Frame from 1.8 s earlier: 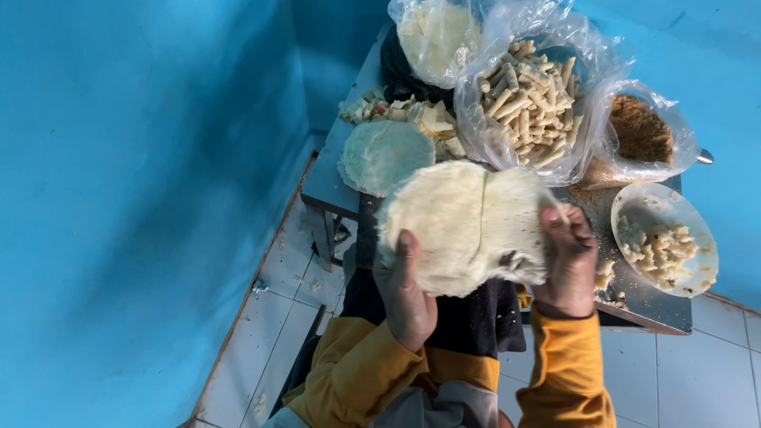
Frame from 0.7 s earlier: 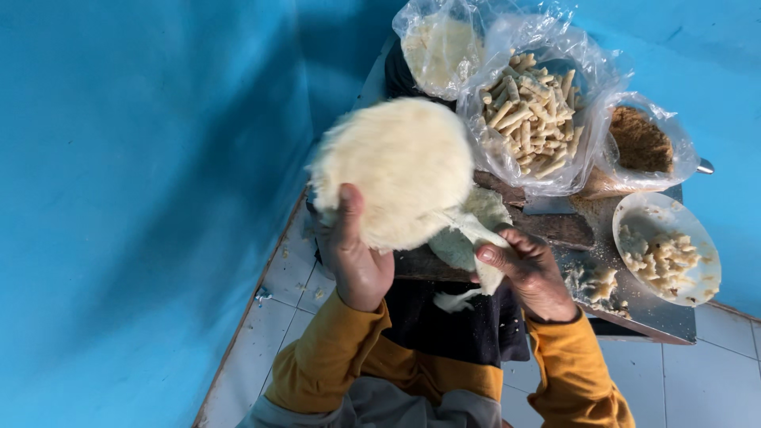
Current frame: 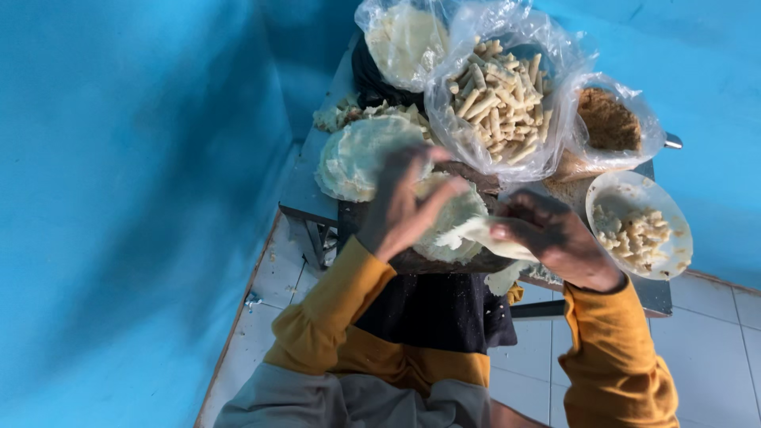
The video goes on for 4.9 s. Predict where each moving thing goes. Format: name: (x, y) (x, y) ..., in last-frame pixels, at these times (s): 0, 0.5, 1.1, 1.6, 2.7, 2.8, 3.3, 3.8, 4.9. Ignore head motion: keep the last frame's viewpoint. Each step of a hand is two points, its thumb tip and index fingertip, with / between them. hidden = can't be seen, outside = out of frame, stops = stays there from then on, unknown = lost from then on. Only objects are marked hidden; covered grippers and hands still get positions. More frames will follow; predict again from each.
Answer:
stack of round pastry wrappers: (371, 157) (371, 157) (371, 157) (371, 157) (371, 157) (371, 157) (371, 157) (371, 157) (402, 121)
thin torn pastry wrapper: (485, 235) (482, 227) (463, 230) (458, 225) (441, 215) (441, 214) (424, 212) stops
small torn wrapper scrap: (504, 277) (533, 278) (517, 258) (505, 247) (509, 231) (511, 231) (478, 223) (526, 192) (523, 205)
left hand: (463, 185)/(449, 157) (462, 223)/(460, 206) (467, 219)/(462, 212) (457, 181)/(462, 181) (451, 244)/(446, 212) (455, 242)/(451, 211) (475, 210)/(475, 218) (390, 175)/(402, 167) (372, 142)/(391, 155)
right hand: (504, 232)/(501, 227) (510, 229)/(504, 226) (504, 225)/(494, 221) (491, 214)/(488, 216) (536, 189)/(519, 170) (533, 199)/(528, 169) (516, 190)/(524, 168) (548, 183)/(550, 170) (457, 144)/(442, 149)

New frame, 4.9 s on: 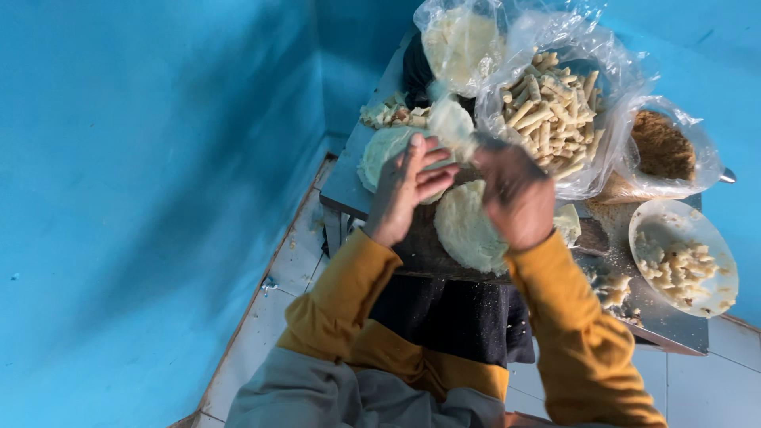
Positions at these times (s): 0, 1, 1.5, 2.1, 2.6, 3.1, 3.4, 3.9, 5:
stack of round pastry wrappers: (452, 125) (481, 219) (466, 230) (483, 237) (455, 234) (312, 204) (335, 211) (361, 212) (480, 240)
thin round pastry wrapper: hidden hidden hidden hidden (556, 235) (537, 232) (476, 223) (481, 224) (487, 214)
left hand: (411, 143)/(428, 158) (484, 267)/(494, 249) (486, 265)/(474, 233) (480, 256)/(478, 240) (419, 247)/(417, 266) (265, 239)/(267, 211) (288, 238)/(291, 208) (314, 233)/(321, 211) (463, 271)/(477, 259)
right hand: (497, 154)/(481, 158) (500, 265)/(514, 250) (508, 268)/(504, 260) (502, 248)/(512, 240) (611, 220)/(597, 223) (583, 201)/(572, 202) (508, 203)/(507, 192) (512, 213)/(515, 200) (487, 275)/(498, 264)

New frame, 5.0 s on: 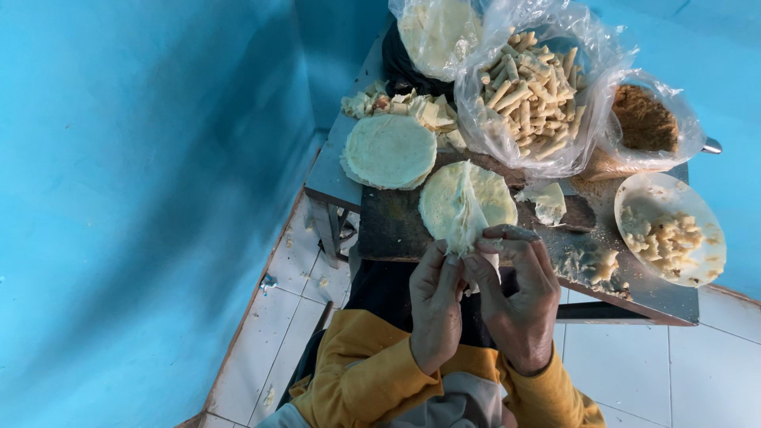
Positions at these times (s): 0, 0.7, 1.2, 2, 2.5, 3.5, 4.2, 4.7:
stack of round pastry wrappers: (467, 224) (480, 216) (481, 232) (405, 144) (397, 148) stops
thin round pastry wrapper: hidden hidden hidden (596, 248) (498, 238) (500, 234) (480, 223) (481, 227)
left hand: (453, 256)/(466, 243) (465, 254)/(466, 243) (483, 252)/(477, 227) (387, 145)/(377, 109) (445, 208)/(496, 210) (463, 251)/(461, 212) (473, 236)/(478, 216) (487, 255)/(492, 219)
right hand: (476, 258)/(486, 246) (490, 268)/(490, 258) (498, 255)/(509, 239) (649, 225)/(655, 207) (543, 223)/(547, 198) (546, 236)/(551, 219) (484, 281)/(486, 265) (493, 283)/(500, 267)

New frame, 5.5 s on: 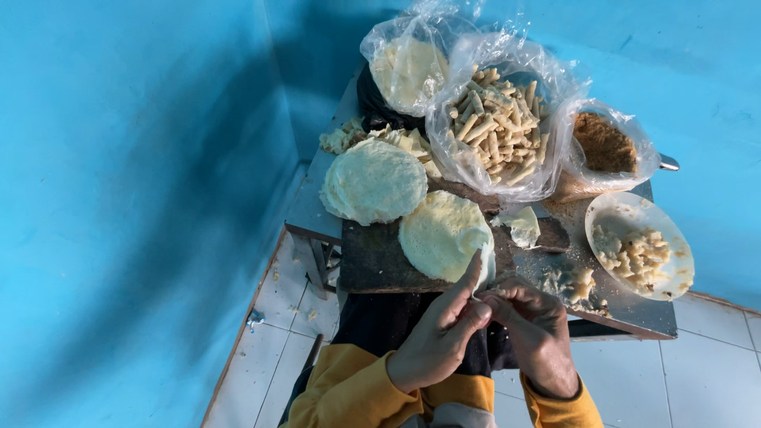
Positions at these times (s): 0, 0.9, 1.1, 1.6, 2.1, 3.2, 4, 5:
thin round pastry wrapper: (479, 262) (477, 296) (481, 291) (487, 298) (482, 276) (480, 300) (492, 319) (450, 233)
thin ragged pastry wrapper: hidden hidden hidden hidden hidden hidden (455, 320) (402, 277)
left hand: (489, 305)/(482, 253) (470, 286)/(473, 279) (476, 289)/(481, 278) (472, 292)/(473, 285) (481, 295)/(468, 277) (450, 268)/(455, 268) (466, 286)/(466, 277) (417, 287)/(413, 264)
right hand: (493, 303)/(486, 301) (490, 309)/(493, 295) (506, 296)/(507, 283) (506, 301)/(505, 283) (497, 306)/(501, 290) (523, 286)/(525, 278) (512, 295)/(515, 288) (486, 217)/(475, 212)

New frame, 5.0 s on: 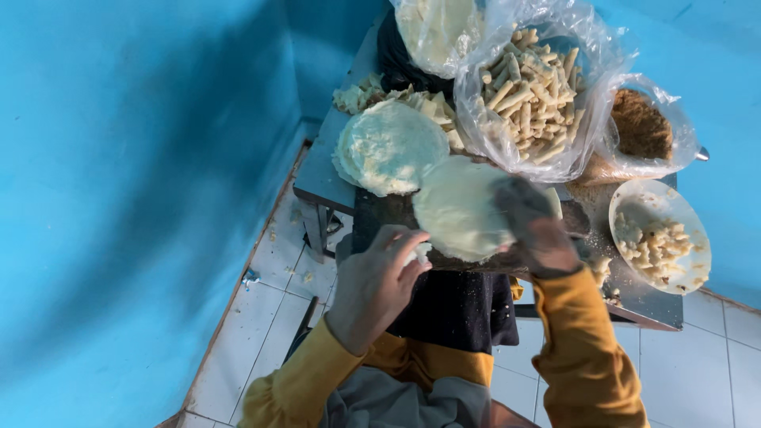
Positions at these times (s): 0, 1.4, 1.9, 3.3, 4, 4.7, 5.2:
stack of round pastry wrappers: (392, 147) (392, 147) (392, 147) (467, 110) (487, 196) (464, 218) (445, 216)
thin round pastry wrapper: (466, 209) (465, 194) hidden hidden hidden hidden hidden
thin ragged pastry wrapper: (416, 253) (477, 246) (467, 209) (452, 190) stops
left hand: (427, 262)/(424, 238) (458, 244)/(457, 225) (432, 223)/(444, 220) (405, 154)/(416, 126) (485, 244)/(487, 223) (453, 220)/(471, 223) (440, 211)/(444, 216)
right hand: (502, 194)/(489, 188) (521, 235)/(522, 225) (505, 230)/(496, 222) (478, 134)/(474, 137) (479, 232)/(490, 221) (508, 226)/(501, 217) (520, 213)/(519, 213)

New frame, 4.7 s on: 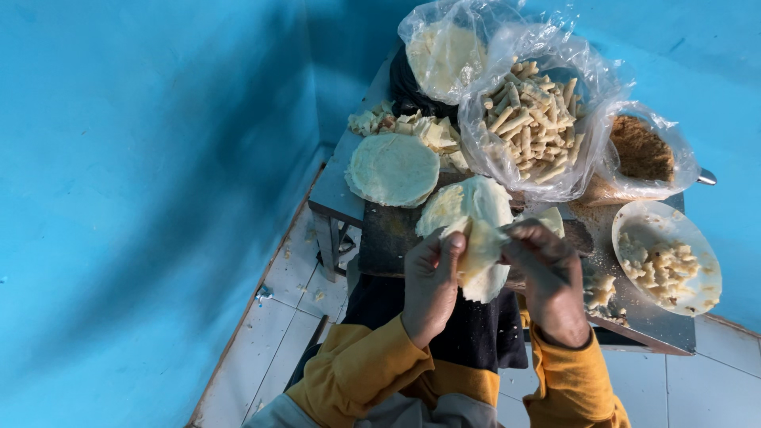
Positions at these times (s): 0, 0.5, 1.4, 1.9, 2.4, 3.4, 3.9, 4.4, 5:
stack of round pastry wrappers: (466, 232) (448, 230) (397, 159) (397, 164) (397, 164) (397, 164) (397, 164) (397, 164) hidden
yellowish round pastry wrapper: hidden (515, 230) (535, 240) (495, 253) (494, 252) (501, 235) (523, 249) (563, 246) (496, 247)
pale round pastry wrapper: hidden hidden hidden hidden hidden hidden (430, 236) (402, 169) (388, 171)
left hand: (458, 237)/(476, 241) (446, 228)/(450, 234) (401, 144)/(359, 115) (455, 223)/(469, 236) (473, 236)/(477, 238) (473, 252)/(477, 229) (394, 218)/(401, 225) (408, 162)/(403, 131) (453, 221)/(493, 231)
right hand: (512, 244)/(505, 235) (524, 231)/(523, 232) (586, 235)/(567, 221) (535, 213)/(529, 211) (512, 207)/(516, 195) (492, 259)/(499, 233) (577, 241)/(563, 234) (612, 224)/(593, 210) (548, 229)/(550, 215)

